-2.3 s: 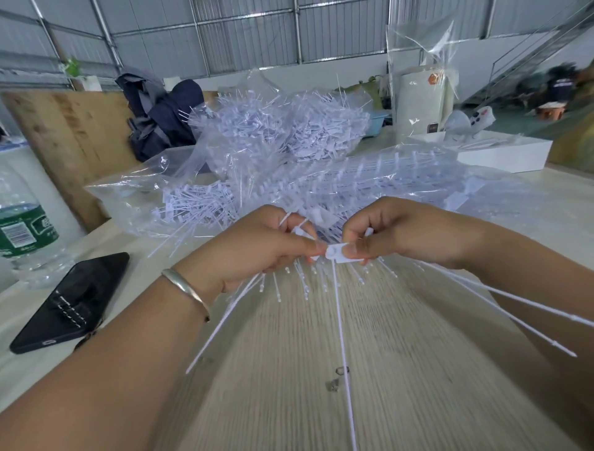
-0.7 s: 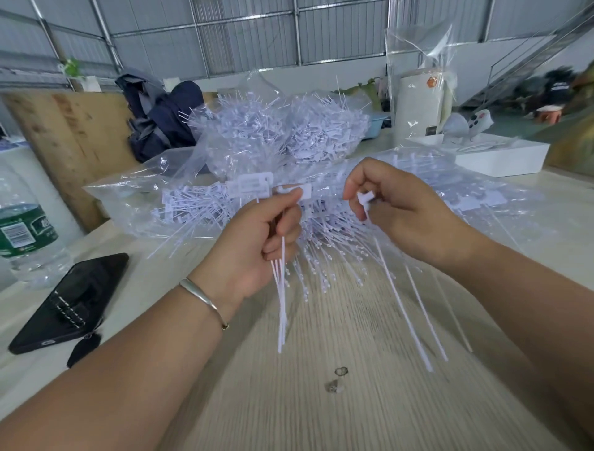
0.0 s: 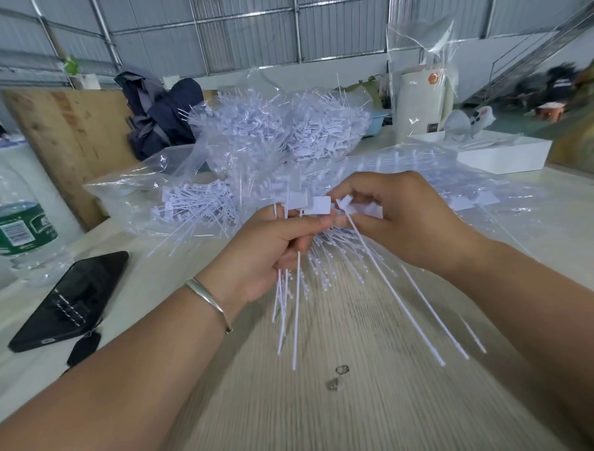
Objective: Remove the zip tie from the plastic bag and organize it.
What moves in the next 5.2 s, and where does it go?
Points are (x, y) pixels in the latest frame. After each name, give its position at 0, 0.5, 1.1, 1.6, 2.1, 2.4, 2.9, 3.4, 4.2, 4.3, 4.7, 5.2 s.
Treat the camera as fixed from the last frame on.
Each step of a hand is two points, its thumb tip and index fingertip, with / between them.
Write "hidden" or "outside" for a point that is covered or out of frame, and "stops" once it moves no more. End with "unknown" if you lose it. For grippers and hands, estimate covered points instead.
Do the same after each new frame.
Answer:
bunch of white zip ties: (288, 237) (292, 234) (286, 230) (287, 228) (289, 237) (307, 232) (284, 214) (293, 218) (284, 209) (281, 204) (289, 210) (283, 214)
strip of joined white zip ties: (390, 209) (386, 217) (371, 207) (364, 217) (366, 244) (364, 250) (374, 222) (359, 210) (371, 212) (371, 210) (362, 220) (357, 221)
left hand: (330, 222)/(332, 231) (343, 228)/(334, 232) (328, 210)/(324, 217) (329, 210)/(317, 234) (330, 237)/(326, 244) (319, 238)/(305, 250) (309, 186)/(302, 213) (308, 186)/(321, 209) (313, 194)/(304, 231) (308, 185)/(324, 200) (332, 211)/(328, 235) (322, 204)/(310, 230)
right hand: (342, 214)/(333, 205) (328, 230)/(320, 195) (342, 204)/(344, 215) (341, 208)/(344, 218) (336, 241)/(351, 251) (336, 247)/(367, 262) (346, 216)/(363, 232) (331, 209)/(339, 214) (346, 208)/(325, 194) (343, 204)/(332, 186) (323, 230)/(331, 211) (342, 219)/(348, 223)

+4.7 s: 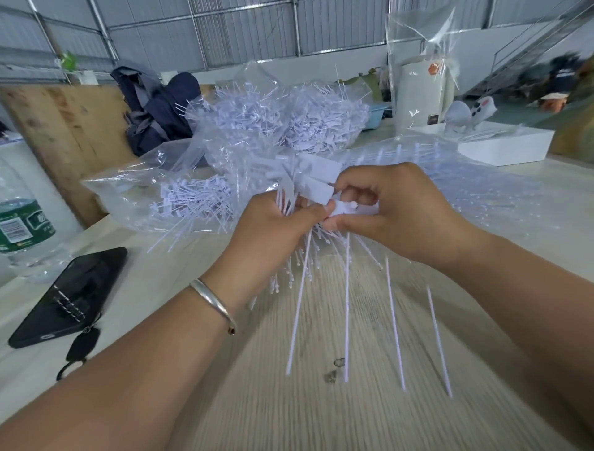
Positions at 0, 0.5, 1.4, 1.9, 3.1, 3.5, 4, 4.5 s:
bunch of white zip ties: (286, 203) (280, 207) (296, 229) (277, 206) (281, 210) (285, 212) (263, 215) (269, 206)
strip of joined white zip ties: (360, 212) (355, 213) (369, 250) (361, 211) (343, 210) (359, 238) (365, 209) (335, 211)
left hand: (329, 204)/(325, 228) (319, 197)/(308, 223) (334, 247)/(325, 260) (322, 211)/(293, 218) (323, 201)/(320, 219) (327, 233)/(319, 246) (309, 207)/(275, 207) (299, 173)/(306, 221)
right hand: (321, 222)/(329, 204) (339, 212)/(346, 216) (351, 244)/(348, 250) (364, 221)/(344, 222) (349, 203)/(341, 197) (348, 227)/(339, 225) (363, 197)/(355, 197) (341, 220)/(340, 202)

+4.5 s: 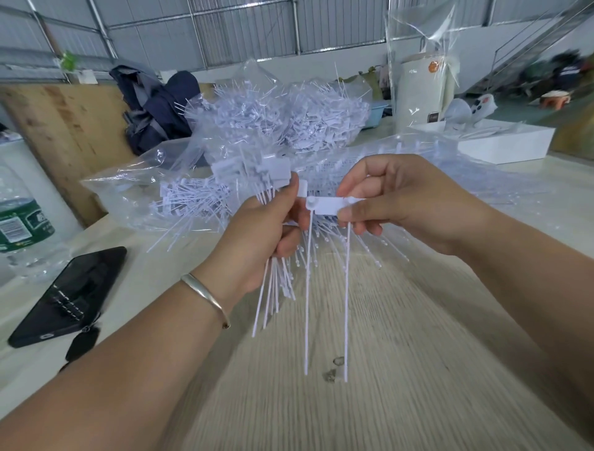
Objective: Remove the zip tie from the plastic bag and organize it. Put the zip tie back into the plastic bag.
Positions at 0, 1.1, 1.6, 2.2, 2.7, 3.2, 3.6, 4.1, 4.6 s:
bunch of white zip ties: (268, 205) (273, 200) (282, 205) (283, 202) (243, 180) (251, 173) (215, 125) (182, 165) hidden
strip of joined white zip ties: (334, 209) (336, 207) (364, 219) (336, 188) hidden hidden hidden hidden hidden
left hand: (298, 171)/(305, 220) (324, 207)/(319, 212) (332, 228)/(310, 233) (313, 175)/(324, 213) (287, 136)/(258, 188) (287, 144)/(291, 182) (247, 155)/(246, 174) (191, 199)/(188, 195) (198, 198)/(195, 194)
right hand: (340, 218)/(339, 200) (348, 201)/(333, 200) (358, 207)/(343, 215) (336, 193)/(334, 185) (290, 231)/(280, 186) (264, 256)/(274, 266) (255, 144)/(274, 172) (212, 168)/(208, 176) (216, 183)/(218, 186)

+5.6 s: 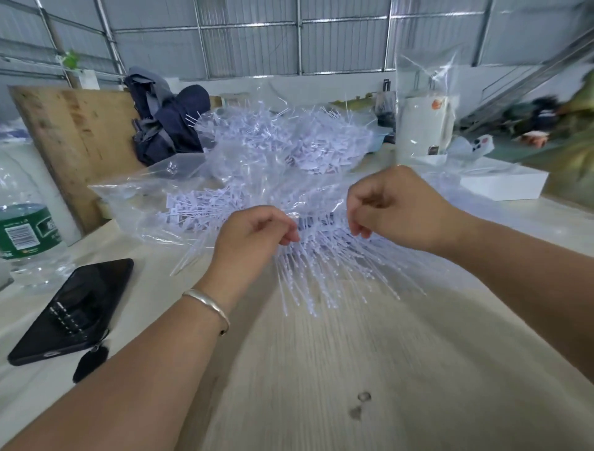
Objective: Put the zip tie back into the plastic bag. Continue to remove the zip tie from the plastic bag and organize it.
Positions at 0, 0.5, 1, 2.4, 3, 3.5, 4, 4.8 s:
strip of joined white zip ties: hidden hidden (342, 235) hidden hidden (461, 211) (396, 195) (414, 232)
left hand: (283, 223)/(298, 227) (310, 252)/(300, 236) (322, 247)/(317, 241) unknown
right hand: (356, 209)/(351, 227) (368, 268)/(346, 240) (369, 252)/(348, 228) unknown

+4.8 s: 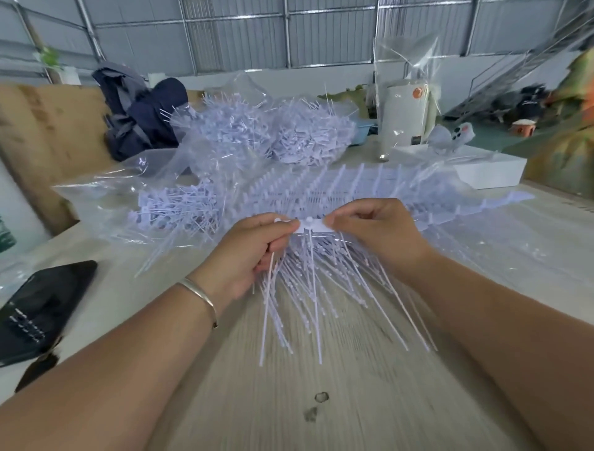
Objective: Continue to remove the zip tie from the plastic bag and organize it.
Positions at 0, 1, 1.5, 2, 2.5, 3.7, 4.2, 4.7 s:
strip of joined white zip ties: (381, 223) (396, 221) (391, 209) (386, 215) (373, 226) (390, 210) (372, 220) (375, 246)
bunch of white zip ties: hidden (264, 247) (261, 256) (258, 258) (262, 261) (254, 259) (258, 258) (256, 254)
left hand: (297, 224)/(294, 228) (292, 218)/(266, 221) (315, 216)/(301, 235) (300, 208)/(298, 221) (313, 223)/(311, 234) (309, 208)/(284, 220) (304, 221)/(299, 224) (318, 247)/(300, 238)
right hand: (328, 218)/(328, 217) (345, 226)/(340, 230) (331, 212)/(334, 203) (327, 204)/(346, 217) (338, 222)/(334, 219) (333, 204)/(317, 205) (329, 214)/(332, 218) (343, 230)/(339, 234)

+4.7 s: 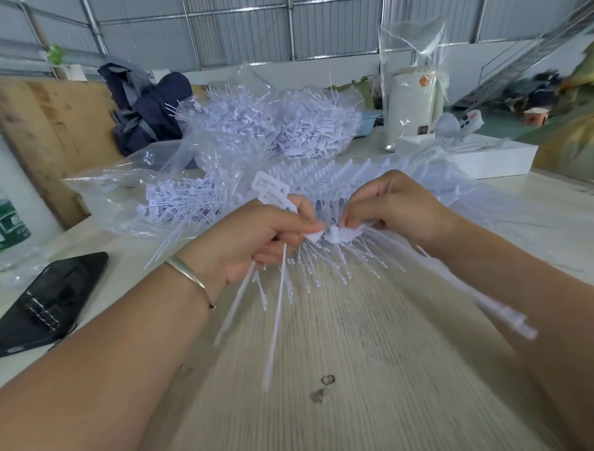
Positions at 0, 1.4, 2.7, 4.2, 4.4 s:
strip of joined white zip ties: (381, 232) (376, 207) (374, 206) (361, 208) (359, 210)
left hand: (324, 234)/(305, 225) (309, 211)/(308, 217) (321, 192)/(326, 220) (323, 202)/(315, 223) (328, 198)/(327, 228)
right hand: (348, 218)/(344, 222) (331, 200)/(327, 200) (341, 206)/(323, 207) (340, 207)/(326, 206) (342, 198)/(327, 203)

